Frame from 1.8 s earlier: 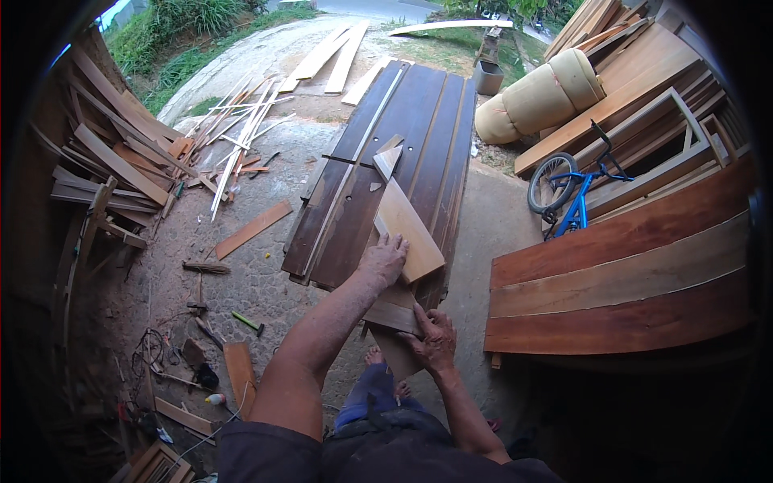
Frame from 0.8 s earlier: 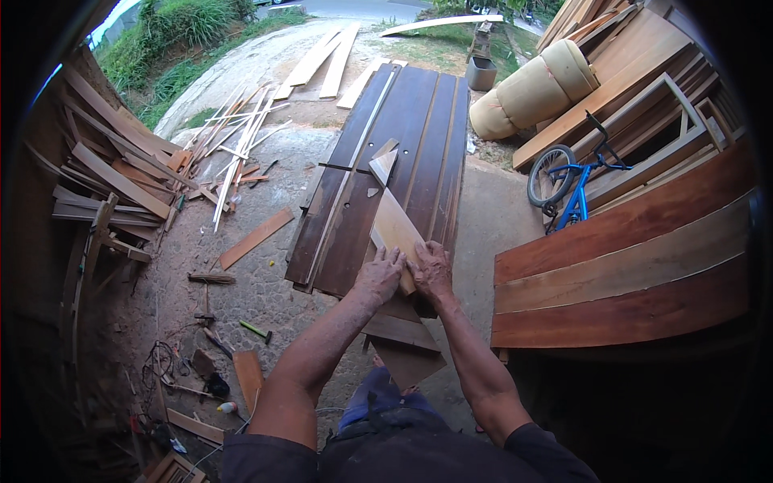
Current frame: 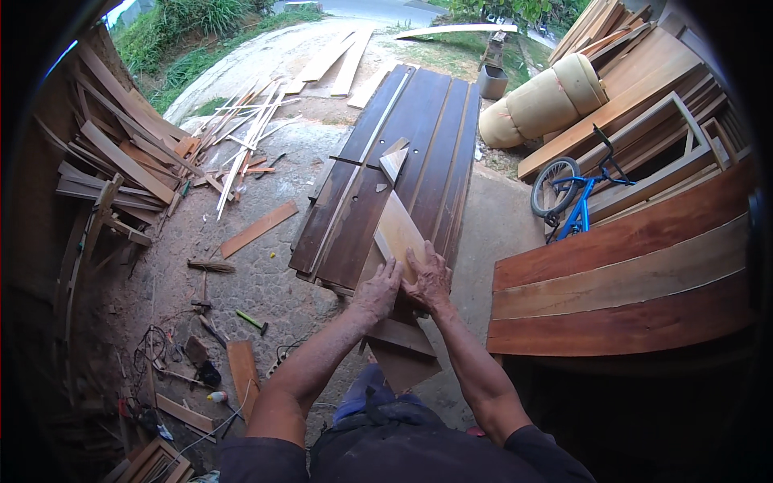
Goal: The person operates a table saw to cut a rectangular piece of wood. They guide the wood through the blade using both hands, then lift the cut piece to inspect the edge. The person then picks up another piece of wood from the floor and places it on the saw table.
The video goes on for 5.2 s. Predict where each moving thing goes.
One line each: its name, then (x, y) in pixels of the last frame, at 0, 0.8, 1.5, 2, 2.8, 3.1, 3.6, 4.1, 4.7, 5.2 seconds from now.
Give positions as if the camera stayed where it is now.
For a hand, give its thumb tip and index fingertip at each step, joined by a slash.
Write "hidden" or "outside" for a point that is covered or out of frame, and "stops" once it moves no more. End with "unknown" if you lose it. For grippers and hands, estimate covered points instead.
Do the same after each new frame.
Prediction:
pale angle-cut wooden board: (400, 237) (400, 237) (403, 236) (405, 231) (406, 225) (407, 223) (408, 218) (410, 213) stops
triangular wooden saw jig with crossbar: (396, 331) (396, 331) (393, 326) (395, 321) (397, 315) (397, 311) (399, 307) (401, 301) stops
left hand: (388, 291)/(396, 264) (400, 295)/(398, 267) (385, 339)/(374, 333) (389, 329)/(380, 326) (392, 320)/(382, 319) (393, 317)/(383, 317) (392, 313)/(385, 313) (395, 307)/(387, 310) (394, 303)/(377, 311) (406, 318)/(399, 289)
right hand: (401, 279)/(409, 252) (401, 279)/(412, 249) (398, 285)/(415, 248) (400, 279)/(416, 243) (401, 271)/(417, 236) (401, 268)/(418, 233) (403, 264)/(419, 228) (405, 259)/(421, 223) stops

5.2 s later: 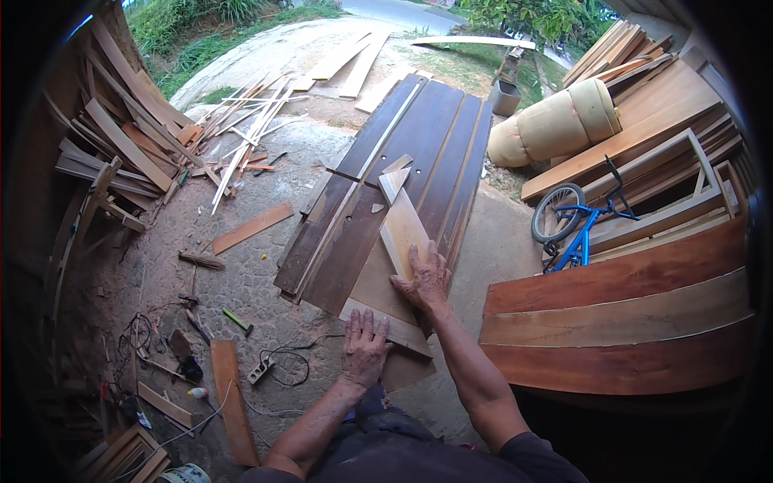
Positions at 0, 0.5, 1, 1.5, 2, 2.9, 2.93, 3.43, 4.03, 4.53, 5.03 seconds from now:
pale angle-cut wooden board: (405, 234) (407, 233) (408, 228) (411, 224) (412, 219) (413, 214) (413, 213) (415, 215) (406, 238) (395, 257) (395, 258)
triangular wooden saw jig with crossbar: (386, 325) (389, 322) (390, 316) (393, 312) (395, 305) (397, 300) (397, 299) (399, 302) (386, 327) (376, 347) (376, 347)
left hand: (390, 347)/(385, 318) (393, 342)/(388, 316) (395, 338)/(392, 313) (397, 330)/(398, 308) (400, 324)/(400, 301) (402, 316)/(402, 294) (402, 316)/(402, 294) (403, 318)/(402, 296) (390, 345)/(390, 323) (378, 366)/(379, 344) (378, 366)/(377, 344)
right hand: (395, 281)/(415, 246) (397, 279)/(418, 244) (399, 274)/(419, 240) (401, 269)/(421, 235) (403, 263)/(423, 231) (405, 257)/(425, 224) (406, 257)/(425, 224) (406, 258)/(426, 226) (395, 283)/(415, 248) (385, 305)/(405, 269) (383, 305)/(403, 268)

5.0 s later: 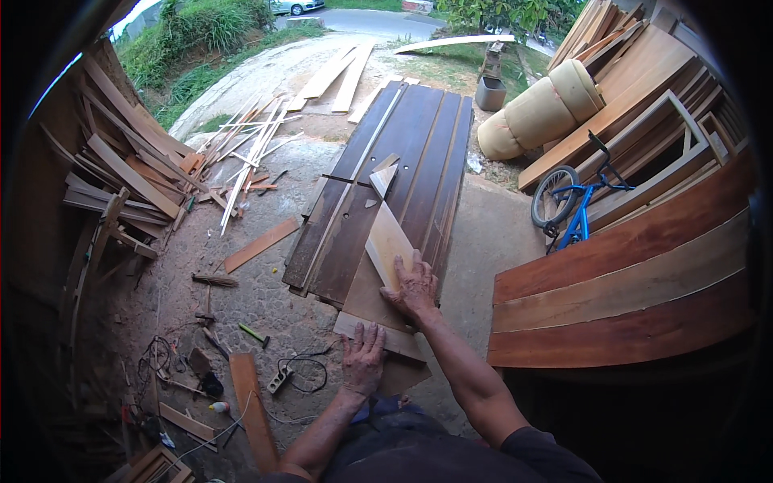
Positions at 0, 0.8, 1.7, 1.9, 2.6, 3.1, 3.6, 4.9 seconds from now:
pale angle-cut wooden board: (390, 249) (389, 252) (473, 255) (476, 253) (438, 143) (412, 124) (404, 127) (379, 127)
left hand: (385, 352)/(382, 330) (377, 361)/(338, 340) (366, 357)/(350, 346) (369, 353)/(349, 342) (368, 357)/(349, 345) (364, 357)/(349, 346) (367, 357)/(351, 345) (369, 352)/(352, 341)
right hand: (385, 293)/(400, 257) (380, 297)/(397, 261) (497, 267)/(474, 255) (511, 262)/(476, 250) (458, 141)/(463, 133) (415, 111)/(424, 104) (409, 114)/(419, 106) (390, 115)/(395, 108)

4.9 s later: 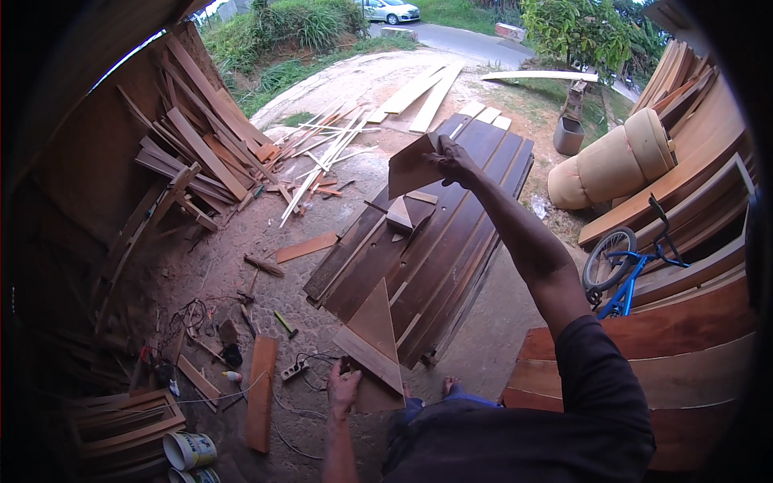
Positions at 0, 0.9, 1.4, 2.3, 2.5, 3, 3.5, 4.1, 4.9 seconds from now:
pale angle-cut wooden board: (414, 167) (446, 155) (503, 203) (484, 242) (426, 296) (304, 397) (299, 431) (329, 471) (301, 440)
triangular wooden saw jig with crossbar: (370, 356) (369, 354) (376, 344) (383, 338) stops
left hand: (361, 372)/(350, 357) (358, 369)/(346, 357) (363, 359)/(353, 348) (337, 362)/(327, 361) (342, 396)/(342, 393) (320, 441)/(332, 435) outside/(324, 479) (329, 479)/(330, 475) (306, 456)/(304, 448)
right hand: (425, 156)/(435, 148) (475, 160)/(481, 145) (552, 222)/(554, 200) (544, 249)/(541, 229) (484, 293)/(481, 269) (322, 390)/(325, 376) (319, 439)/(310, 431) (363, 448)/(353, 437) (304, 434)/(315, 433)

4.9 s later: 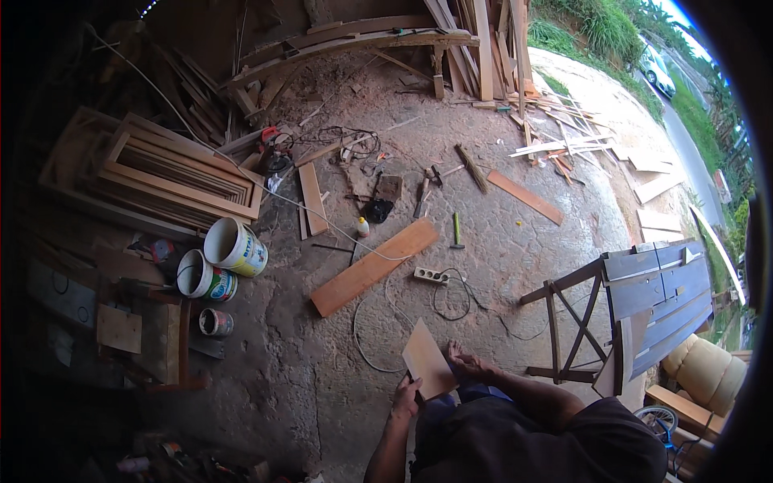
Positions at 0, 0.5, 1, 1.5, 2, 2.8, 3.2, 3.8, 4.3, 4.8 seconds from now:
pale angle-cut wooden board: (428, 360) (444, 283) (483, 201) (462, 117) (431, 57) (391, 24) (378, 22) (380, 20) (402, 21) (435, 51)
reddish rectangular wooden board: (324, 27) (324, 27) (324, 27) (324, 27) (324, 27) (324, 27) (324, 27) (328, 28) (367, 7) (417, 20)
left hand: (419, 379)/(419, 367) (388, 329)/(388, 329) (385, 317)/(384, 310) (405, 246)/(405, 243) (394, 166)/(396, 170) (327, 41)/(328, 44) (319, 44)/(323, 48) (323, 35)/(325, 39) (362, 15)/(366, 17) (412, 26)/(417, 30)
right hand: (450, 361)/(451, 364) (448, 281)/(448, 292) (479, 211)/(487, 208) (470, 116)/(467, 122) (438, 59)/(437, 60) (394, 24)/(395, 25) (381, 21)/(382, 22) (378, 19)/(380, 21) (400, 20)/(404, 24) (424, 49)/(434, 56)

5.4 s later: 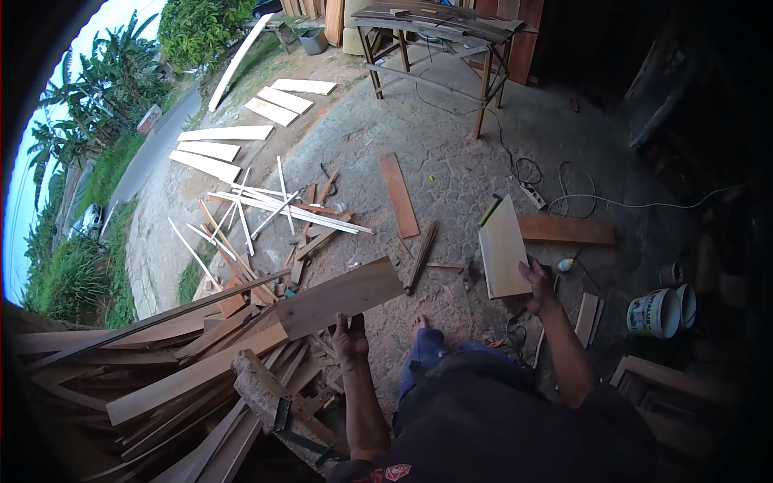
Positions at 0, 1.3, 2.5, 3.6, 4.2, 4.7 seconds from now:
pale angle-cut wooden board: (504, 251) (444, 247) (464, 169) (563, 82) (578, 71) (569, 51)
reddish rectangular wooden board: (341, 298) (430, 279) (513, 145) (596, 81) (603, 69) (588, 45)
left hand: (337, 315)/(330, 306) (449, 215)/(455, 222) (482, 154)/(470, 159) (568, 96)/(579, 75) (583, 78)/(590, 62) (578, 56)/(577, 41)
right hand: (519, 266)/(516, 255) (460, 202)/(465, 207) (517, 172)/(503, 170) (597, 99)/(590, 100) (609, 83)/(603, 88) (594, 56)/(586, 58)

